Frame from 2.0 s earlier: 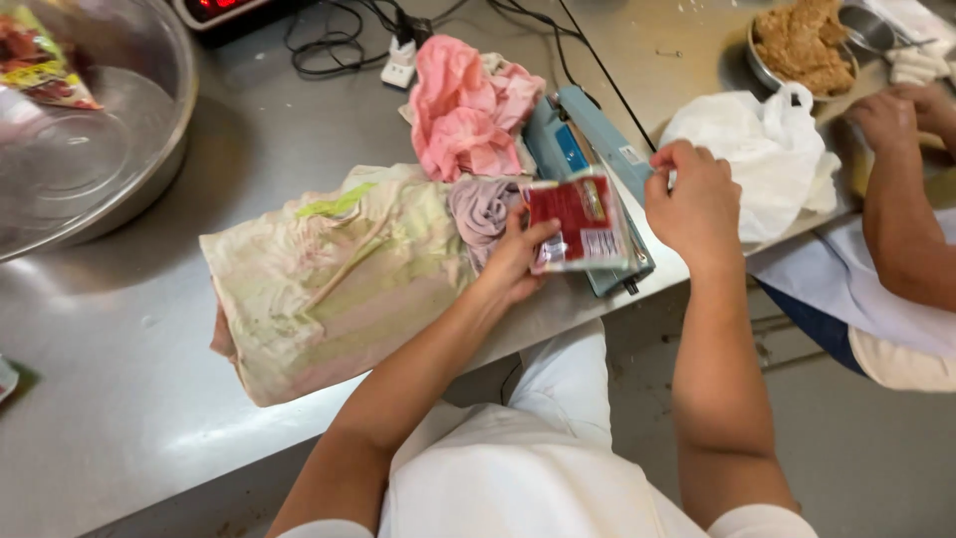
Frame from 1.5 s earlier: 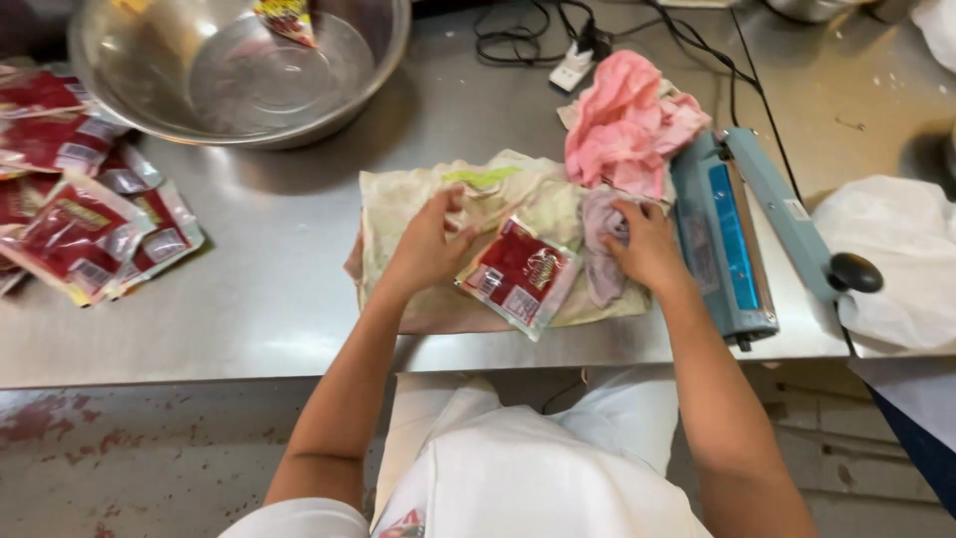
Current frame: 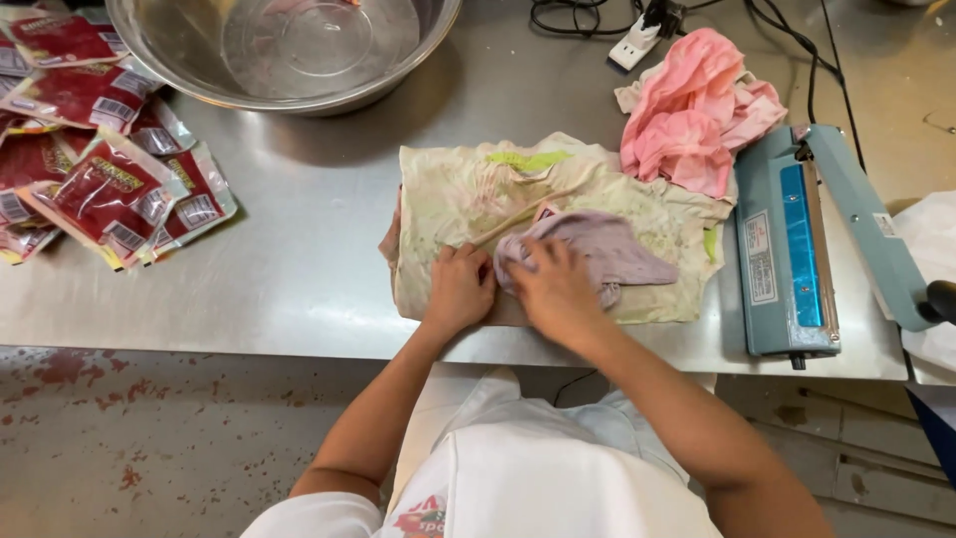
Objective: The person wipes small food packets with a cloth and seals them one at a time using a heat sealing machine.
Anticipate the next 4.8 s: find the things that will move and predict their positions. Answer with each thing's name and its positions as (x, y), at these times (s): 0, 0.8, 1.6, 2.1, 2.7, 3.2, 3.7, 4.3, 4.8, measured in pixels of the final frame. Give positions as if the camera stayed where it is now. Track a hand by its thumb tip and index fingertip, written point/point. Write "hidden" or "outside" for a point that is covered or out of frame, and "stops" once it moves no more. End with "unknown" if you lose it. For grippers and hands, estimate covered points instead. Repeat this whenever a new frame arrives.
red food packet: (547, 218) (559, 265) (549, 250) (551, 252) (547, 253) (549, 256) (549, 252) (527, 266) (540, 260)
lilac wiping cloth: (587, 251) (647, 251) (678, 289) (654, 297) (650, 290) (639, 286) (629, 279) (606, 247) (609, 268)
left hand: (491, 273)/(487, 275) (500, 268)/(491, 270) (563, 304)/(560, 300) (579, 298)/(568, 305) (569, 296)/(560, 299) (559, 329)/(558, 328) (560, 326)/(555, 330) (501, 258)/(489, 253) (498, 252)/(491, 258)
right hand: (517, 287)/(509, 272) (631, 271)/(631, 250) (612, 307)/(637, 272) (620, 320)/(631, 289) (613, 305)/(597, 282) (610, 313)/(591, 285) (594, 314)/(578, 276) (552, 265)/(540, 224) (609, 272)/(604, 235)

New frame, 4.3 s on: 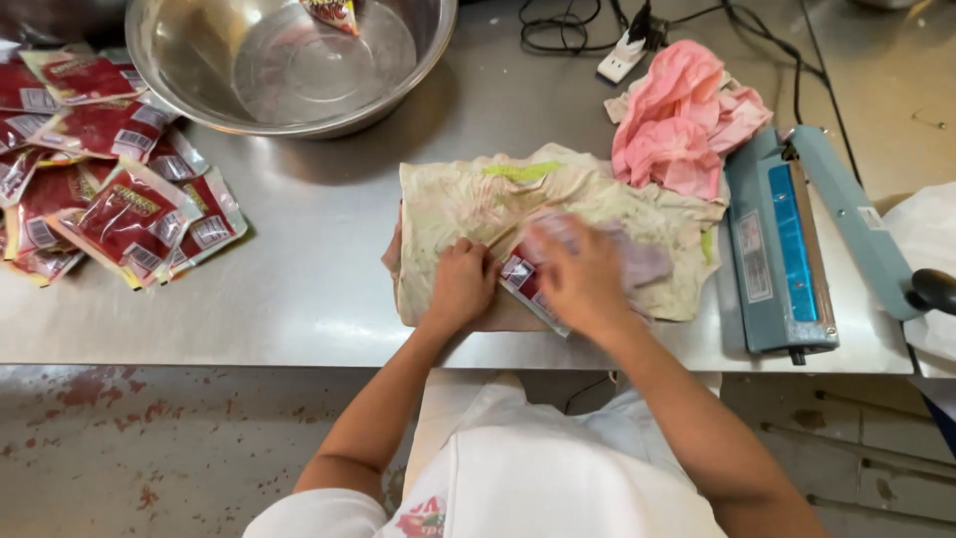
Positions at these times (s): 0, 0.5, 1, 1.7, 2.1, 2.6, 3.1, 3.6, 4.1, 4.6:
red food packet: (526, 275) (539, 269) (135, 140) (65, 114) stops
red food packet: (332, 13) (332, 13) (332, 13) outside outside outside (540, 120) (563, 263) (578, 254) (574, 263)
lilac wiping cloth: (597, 251) (604, 271) (612, 268) (612, 268) (618, 279) (613, 276) (663, 256) (696, 254) stops
left hand: (497, 265)/(485, 262) (493, 260)/(487, 266) (5, 166)/(21, 169) outside outside outside (518, 59)/(529, 58) (551, 228)/(572, 198) (535, 241)/(540, 240) (526, 239)/(527, 242)
right hand: (546, 270)/(532, 230) (603, 275)/(597, 239) (597, 279)/(602, 244) (606, 286)/(598, 251) (610, 292)/(603, 256) (615, 287)/(600, 255) (667, 239)/(673, 213) (602, 258)/(604, 256) (630, 256)/(635, 255) (625, 268)/(626, 267)

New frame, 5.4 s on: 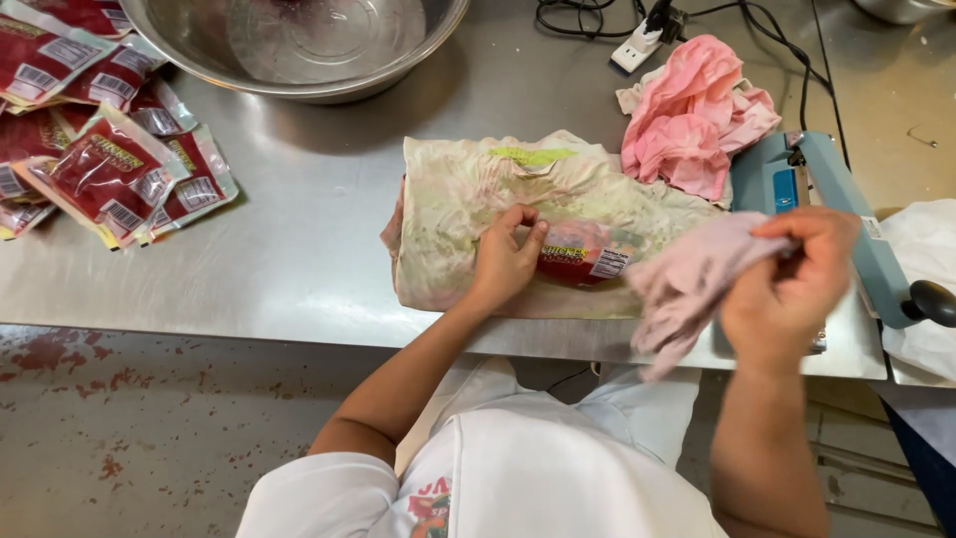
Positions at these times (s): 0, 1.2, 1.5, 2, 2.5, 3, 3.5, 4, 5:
red food packet: (580, 251) (566, 264) (585, 261) (581, 257) (730, 327) (758, 238) (757, 231) (746, 228) (747, 229)
lilac wiping cloth: (699, 281) (590, 295) (652, 277) (672, 207) stops
blue heat sealer with lever arm: (822, 209) (822, 209) (822, 209) (822, 209) (822, 209) (822, 209) (834, 233) (810, 229) (810, 226)
left hand: (543, 224)/(539, 228) (559, 252)/(549, 253) (551, 244)/(542, 246) (543, 239)/(540, 238) (682, 311)/(688, 311) (744, 239)/(722, 216) (741, 233)/(718, 208) (734, 223)/(717, 209) (730, 223)/(716, 208)
right hand: (775, 251)/(769, 240) (627, 279)/(620, 263) (685, 251)/(688, 233) (608, 253)/(617, 256) (797, 336)/(798, 332) (846, 237)/(832, 248) (887, 245)/(915, 213) (852, 300)/(856, 270) (856, 295)/(856, 274)

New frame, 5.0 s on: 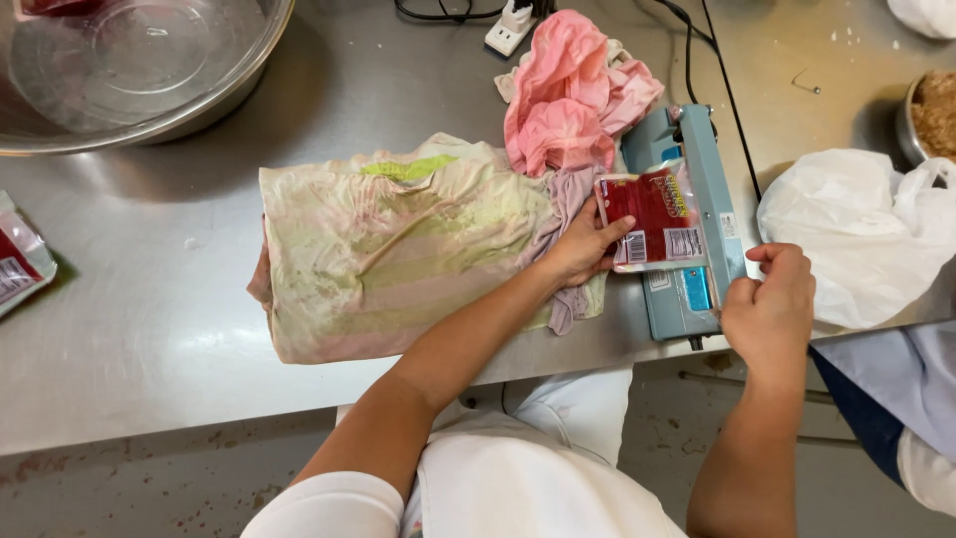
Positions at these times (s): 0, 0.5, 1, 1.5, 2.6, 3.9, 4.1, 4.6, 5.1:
red food packet: (651, 220) (651, 219) (652, 217) (657, 217) hidden (452, 318) (431, 296) (445, 275) (446, 278)
lilac wiping cloth: (568, 212) (568, 212) (568, 212) (568, 212) (439, 261) (448, 256) (461, 240) (522, 260) (530, 272)
left hand: (632, 217)/(621, 198) (633, 214)/(623, 198) (628, 208)/(623, 196) (645, 222)/(628, 189) (386, 287)/(382, 282) (380, 292)/(375, 292) (380, 290)/(376, 290) (383, 287)/(379, 285) (384, 292)/(379, 271)
right hand: (756, 285)/(755, 261) (759, 291)/(759, 265) (757, 293)/(756, 269) (778, 276)/(763, 265) (412, 281)/(417, 246) (423, 275)/(416, 254) (433, 257)/(429, 240) (491, 287)/(488, 253) (492, 309)/(489, 281)

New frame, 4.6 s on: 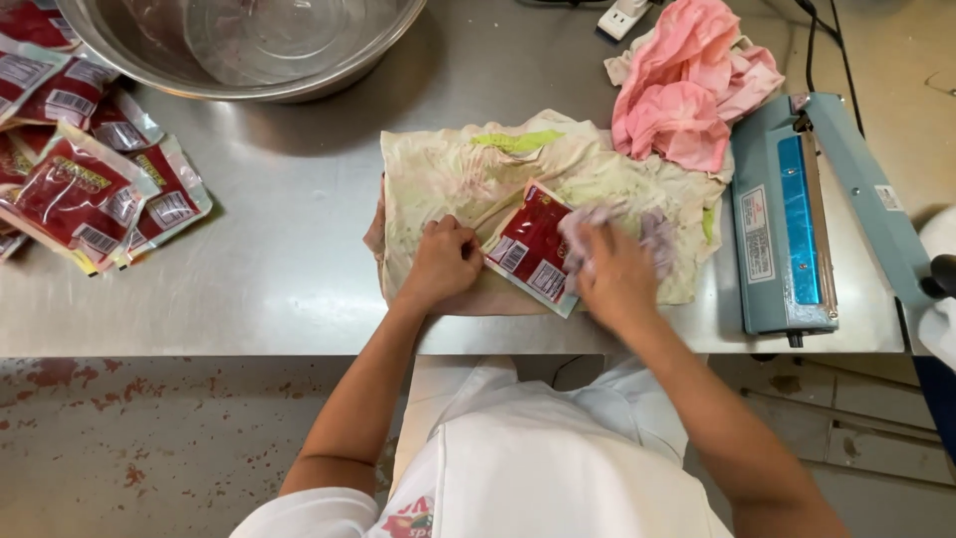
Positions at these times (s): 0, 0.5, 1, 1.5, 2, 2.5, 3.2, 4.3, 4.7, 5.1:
red food packet: (536, 248) (537, 246) (537, 238) (536, 238) (540, 243) (540, 242) (536, 241) (12, 71) outside outside
lilac wiping cloth: (615, 239) (623, 252) (657, 265) (629, 281) (637, 273) (643, 267) (636, 234) (630, 230) (636, 228) (637, 226)
left hand: (478, 254)/(474, 253) (483, 257)/(481, 236) (561, 294)/(557, 288) (565, 280)/(556, 288) (545, 316)/(545, 312) (545, 310)/(543, 313) (555, 305)/(552, 308) outside outside outside
right hand: (581, 263)/(582, 230) (581, 284)/(581, 257) (621, 296)/(637, 272) (584, 321)/(574, 291) (585, 317)/(571, 297) (630, 254)/(632, 233) (627, 252)/(614, 217) (633, 259)/(622, 220) stops

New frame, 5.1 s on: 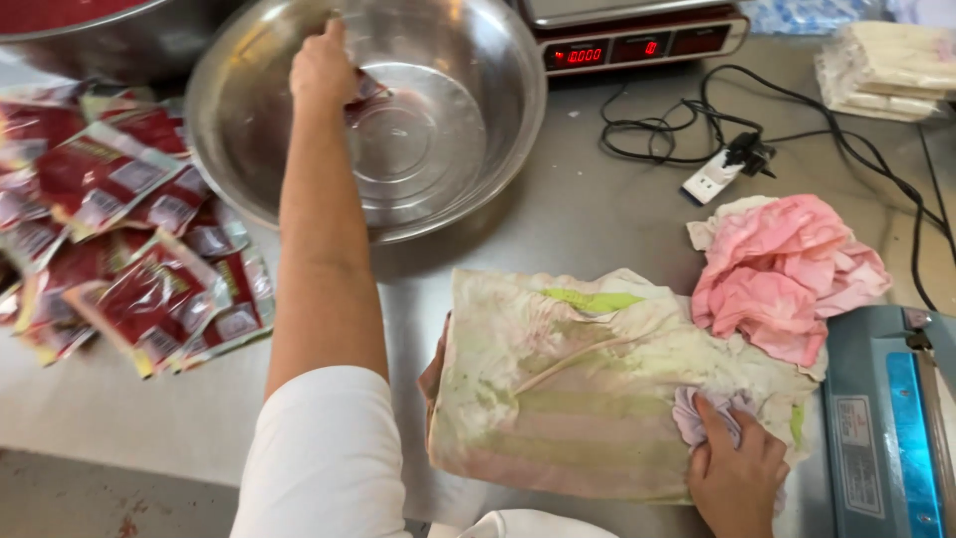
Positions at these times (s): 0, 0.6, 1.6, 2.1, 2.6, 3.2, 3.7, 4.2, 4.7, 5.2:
red food packet: (363, 90) hidden (674, 457) (677, 467) (671, 452) (672, 454) (660, 462) (647, 471) hidden hidden
lilac wiping cloth: (713, 417) (755, 423) (760, 443) (760, 443) (749, 439) outside (635, 501) (659, 494) (670, 486) (658, 478)
right hand: (707, 446)/(701, 404) (744, 437)/(762, 407) (720, 455)/(718, 459) (738, 470)/(742, 480) (757, 430)/(782, 400) outside (631, 477)/(632, 438) (715, 480)/(685, 431) (682, 518)/(668, 418) (681, 478)/(659, 437)

